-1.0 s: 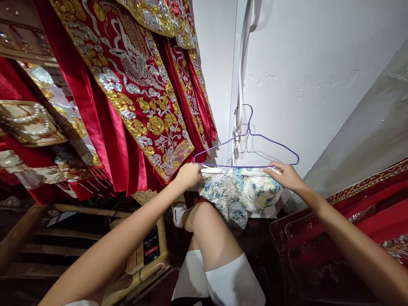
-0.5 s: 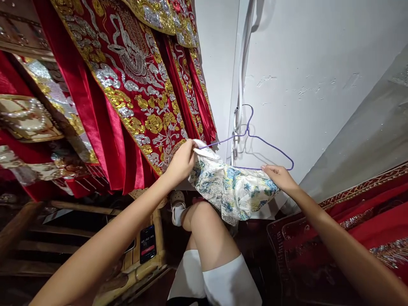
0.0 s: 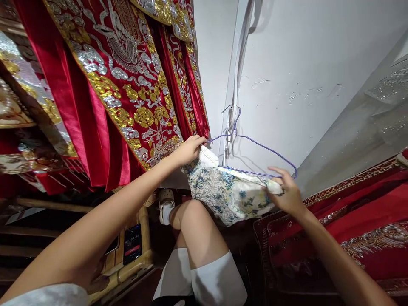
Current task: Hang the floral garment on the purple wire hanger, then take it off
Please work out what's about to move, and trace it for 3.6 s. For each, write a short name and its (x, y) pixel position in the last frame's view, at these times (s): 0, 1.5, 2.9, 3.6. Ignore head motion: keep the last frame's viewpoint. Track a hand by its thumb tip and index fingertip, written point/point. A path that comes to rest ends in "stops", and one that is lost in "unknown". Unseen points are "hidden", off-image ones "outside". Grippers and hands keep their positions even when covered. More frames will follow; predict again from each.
white floral garment: (228, 191) (233, 186) (224, 213) (234, 218)
purple wire hanger: (241, 153) (234, 146) (219, 182) (218, 185)
left hand: (200, 149)/(208, 148) (191, 144)/(188, 154) (215, 162)/(219, 165) (221, 163)/(227, 165)
right hand: (260, 187)/(267, 166) (285, 159)/(264, 155) (231, 195)/(231, 206) (228, 215)/(256, 217)

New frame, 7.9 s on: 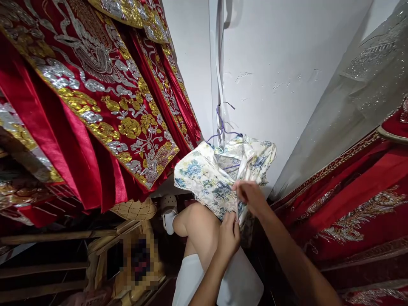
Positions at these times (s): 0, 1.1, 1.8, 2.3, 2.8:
white floral garment: (224, 180) (211, 177) (252, 205) (240, 222) (224, 193)
left hand: (235, 220)/(237, 225) (154, 157)/(163, 166) (256, 205)/(258, 213) (238, 194)/(243, 206) (203, 198)/(196, 199)
right hand: (232, 181)/(234, 192) (225, 192)/(228, 202) (252, 192)/(245, 205) (238, 211)/(238, 209) (235, 165)/(228, 154)

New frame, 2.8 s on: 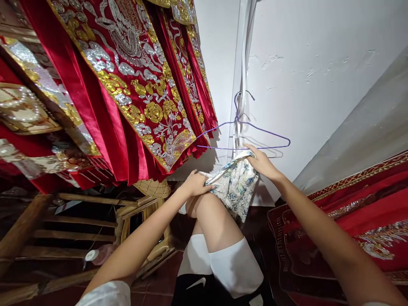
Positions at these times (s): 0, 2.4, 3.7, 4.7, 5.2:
white floral garment: (235, 185) (228, 194) (240, 173) (235, 177) (239, 176)
purple wire hanger: (240, 135) (201, 141) (242, 129) (238, 138) (243, 140)
left hand: (214, 186)/(207, 187) (205, 140)/(203, 142) unknown
right hand: (250, 159)/(243, 147) (236, 196)/(216, 170) (275, 146)/(285, 139) (277, 157)/(283, 146) (275, 161)/(279, 147)

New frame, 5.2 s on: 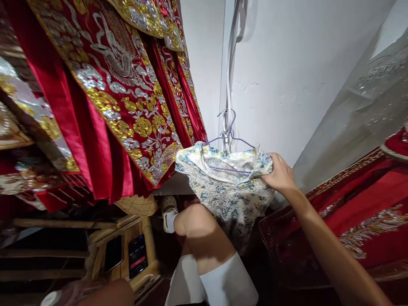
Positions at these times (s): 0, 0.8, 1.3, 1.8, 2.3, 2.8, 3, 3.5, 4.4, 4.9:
white floral garment: (227, 187) (223, 178) (225, 177) (238, 184) (236, 183) (236, 182) (235, 183) (222, 172) (227, 190) (239, 217)
purple wire hanger: (228, 154) (230, 146) (238, 147) stops
right hand: (259, 171)/(261, 159) (240, 179)/(257, 165) (226, 195)/(229, 202) (230, 210)/(231, 220) (236, 166)/(233, 172) (239, 157)/(237, 165) (238, 159)/(237, 166) (232, 186)/(230, 195) (234, 206)/(232, 214) (244, 199)/(234, 206)

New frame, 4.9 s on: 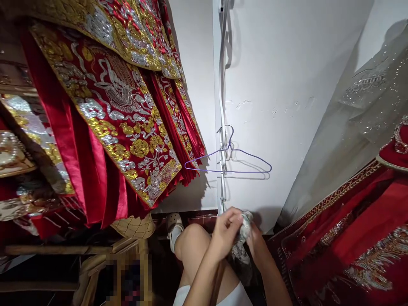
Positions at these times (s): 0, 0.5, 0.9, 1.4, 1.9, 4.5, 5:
white floral garment: (242, 238) (239, 240) (240, 218) (229, 212) (231, 203) (212, 239) (235, 198)
purple wire hanger: (229, 160) (229, 160) (229, 160) (229, 160) (245, 165) hidden hidden
left hand: (241, 213)/(244, 222) (223, 216)/(238, 211) (229, 217)/(226, 222) (192, 219)/(193, 221) (200, 181)/(200, 185) unknown
right hand: (247, 216)/(237, 224) (245, 209)/(244, 226) (237, 191)/(239, 187) (243, 178)/(242, 180) (257, 179)/(260, 184) outside/(223, 237) (252, 252)/(231, 238)

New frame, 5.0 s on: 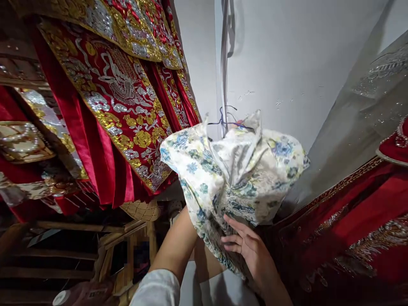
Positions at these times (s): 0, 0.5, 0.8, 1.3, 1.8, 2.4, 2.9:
white floral garment: (232, 187) (223, 197) (220, 196) (222, 190) (232, 187) (231, 186) (228, 186)
right hand: (244, 235)/(227, 222) (232, 220)/(233, 228) (226, 218)/(228, 230) (238, 214)/(241, 228) (228, 224)/(230, 234) (235, 164)/(235, 169) (232, 167)/(232, 174)

